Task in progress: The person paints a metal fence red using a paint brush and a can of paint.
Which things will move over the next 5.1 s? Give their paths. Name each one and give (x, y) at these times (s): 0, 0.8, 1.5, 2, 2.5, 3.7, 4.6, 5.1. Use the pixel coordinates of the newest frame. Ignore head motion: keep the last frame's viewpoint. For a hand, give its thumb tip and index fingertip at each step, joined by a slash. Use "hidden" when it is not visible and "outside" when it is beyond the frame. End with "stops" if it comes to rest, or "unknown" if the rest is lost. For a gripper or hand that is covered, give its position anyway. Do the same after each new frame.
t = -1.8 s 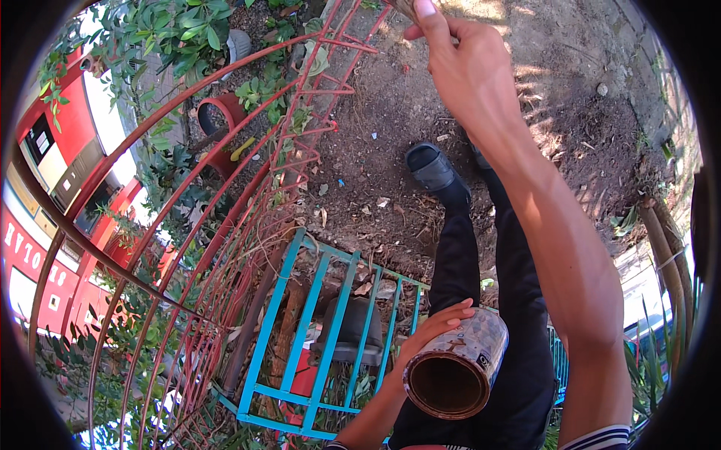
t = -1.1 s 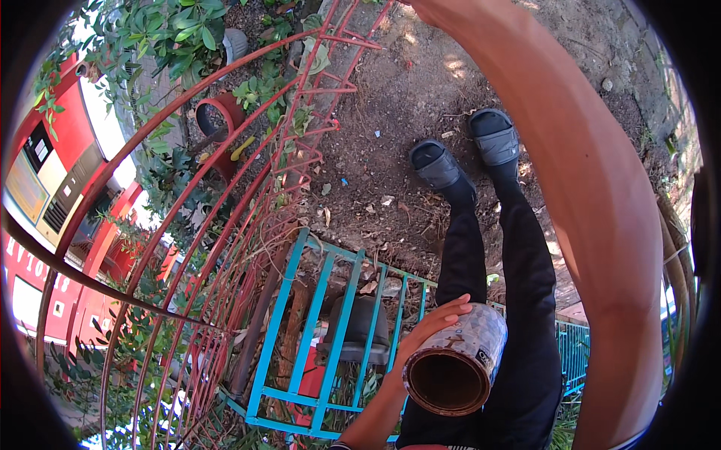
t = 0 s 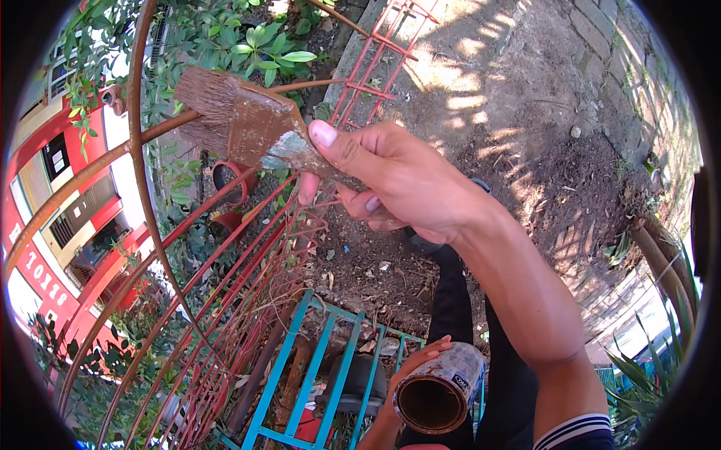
paint brush: (274, 135) (307, 119) (387, 100) (342, 125) (311, 115) (341, 79) (233, 241) (242, 302)
open paint can: (439, 389) (445, 393) (450, 395) (455, 398) (451, 397) (452, 398) (444, 386) (447, 386)
left hand: (439, 387)/(439, 353) (443, 390)/(442, 355) (451, 390)/(449, 357) (454, 399)/(456, 361) (450, 407)/(450, 359) (455, 411)/(453, 360) (465, 399)/(433, 365) (454, 394)/(436, 358)
right hand: (314, 120)/(318, 203) (340, 114)/(352, 173) (408, 119)/(409, 152) (367, 130)/(371, 164) (358, 125)/(347, 180) (389, 140)/(398, 134) (287, 283)/(256, 230) (290, 337)/(270, 296)

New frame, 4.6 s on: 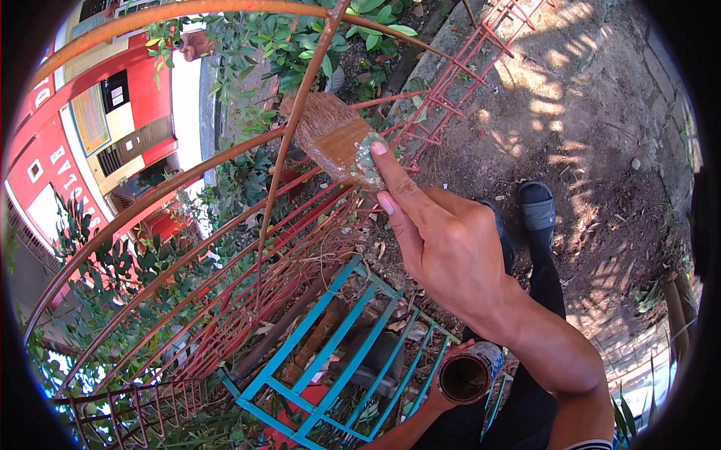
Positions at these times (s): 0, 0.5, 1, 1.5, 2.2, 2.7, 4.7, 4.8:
paint brush: (349, 152) (329, 221) (343, 156) (360, 166) (314, 236) (384, 151) (393, 134) (394, 139)
right hand: (388, 206)/(378, 145) (369, 266)/(359, 222) (404, 194)/(388, 156) (406, 213)/(397, 166) (361, 269)/(350, 233) (417, 202)/(391, 193) (434, 144)/(431, 180) (432, 154)/(426, 189)

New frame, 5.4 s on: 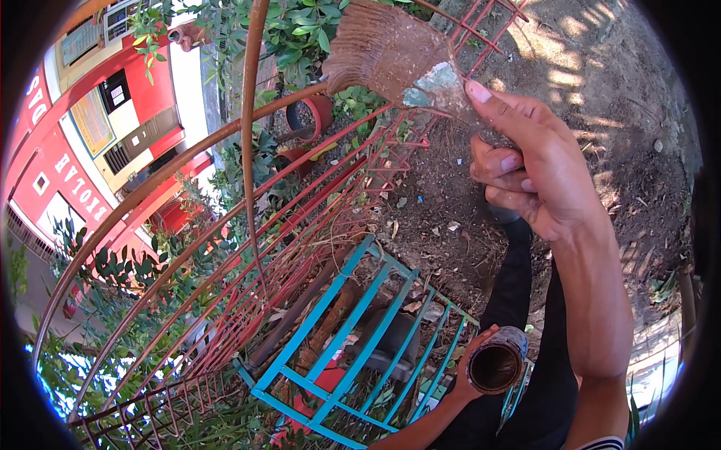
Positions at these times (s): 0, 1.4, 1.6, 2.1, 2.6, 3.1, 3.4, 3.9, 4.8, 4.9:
paint brush: (420, 71) (409, 139) (409, 115) (444, 55) (413, 124) (421, 60) (424, 98) (431, 75) (431, 84) (431, 105)
left hand: (492, 365)/(489, 333) (494, 367)/(489, 330) (488, 366)/(484, 329) (494, 364)/(491, 334) (490, 365)/(487, 330) (497, 363)/(493, 336) (500, 382)/(485, 333) (498, 367)/(491, 336) (506, 374)/(494, 337) (504, 373)/(494, 337)
right hand: (470, 87)/(470, 127) (449, 145)/(452, 189) (449, 125)/(434, 155) (486, 60)/(497, 95) (449, 135)/(451, 179) (464, 47)/(459, 82) (457, 112)/(459, 149) (456, 84)/(448, 104) (462, 103)/(452, 136) (460, 120)/(452, 155)

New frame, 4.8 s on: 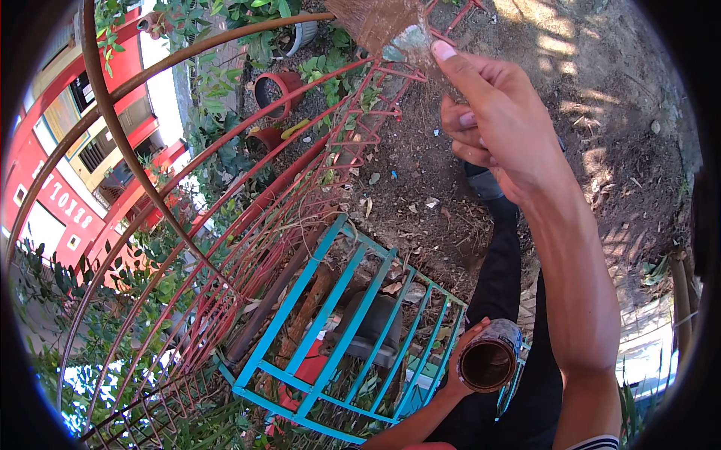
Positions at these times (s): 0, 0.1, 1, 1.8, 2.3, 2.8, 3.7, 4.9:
paint brush: (399, 29) (399, 57) hidden (414, 16) (413, 42) (411, 65) hidden (388, 48)
open paint can: (490, 357) (491, 357) (500, 357) (500, 358) (499, 358) (493, 358) (489, 357) (477, 350)
left hand: (497, 367)/(483, 328) (496, 367)/(484, 327) (509, 370)/(491, 328) (504, 372)/(490, 327) (503, 372)/(489, 328) (499, 373)/(484, 327) (498, 368)/(479, 327) (481, 358)/(464, 317)
right hand: (441, 51)/(428, 94) (439, 75)/(429, 120) outside/(422, 22) (440, 12)/(447, 46) (449, 5)/(475, 45) (435, 72)/(439, 96) (442, 34)/(427, 44) (424, 88)/(418, 86)

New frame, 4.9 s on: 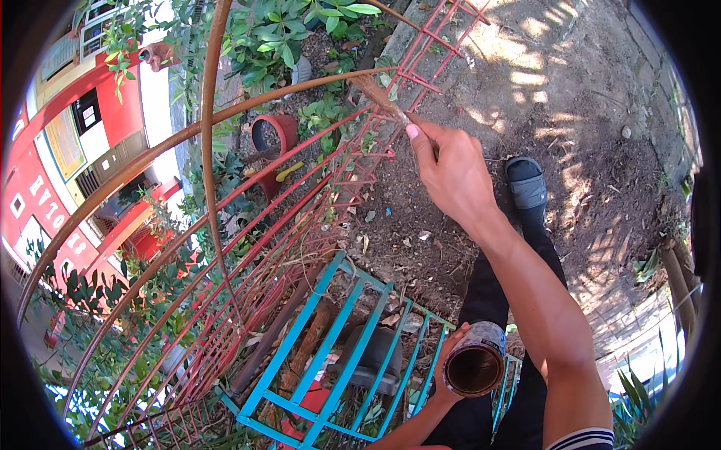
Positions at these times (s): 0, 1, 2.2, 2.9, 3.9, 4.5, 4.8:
paint brush: (385, 101) (359, 121) (280, 204) (285, 252) (279, 168) (299, 156) (305, 149)
open paint can: (475, 360) (470, 364) (431, 413) (433, 412) (442, 412) stops
left hand: (480, 366)/(460, 332) (494, 378)/(464, 343) (467, 422)/(420, 386) (466, 422)/(423, 383) (470, 422)/(433, 377) stops
right hand: (414, 134)/(409, 132) (384, 162)/(380, 132) (327, 225)/(319, 194) (328, 286)/(321, 259) (325, 194)/(328, 186) (333, 177)/(346, 182) (338, 170)/(347, 171)

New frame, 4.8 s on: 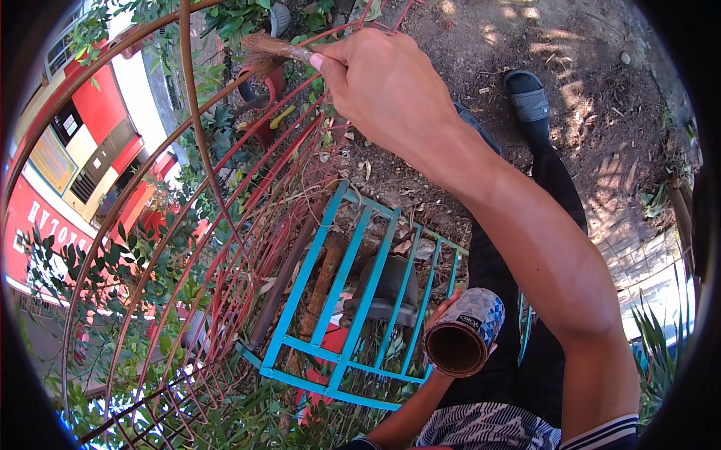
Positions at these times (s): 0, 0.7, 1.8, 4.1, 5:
paint brush: (288, 51) (312, 33) (331, 63) (346, 37) (307, 105)
open paint can: (464, 333) (460, 329) (466, 323) (463, 317) (466, 317)
left hand: (493, 349)/(452, 299) (491, 343)/(449, 297) (494, 341)/(453, 294) (490, 333)/(455, 290) (494, 331)/(457, 289)
right hand: (325, 64)/(335, 69) (347, 43)/(359, 56) (367, 83)/(360, 76) (372, 57)/(376, 66) (345, 122)/(340, 115)

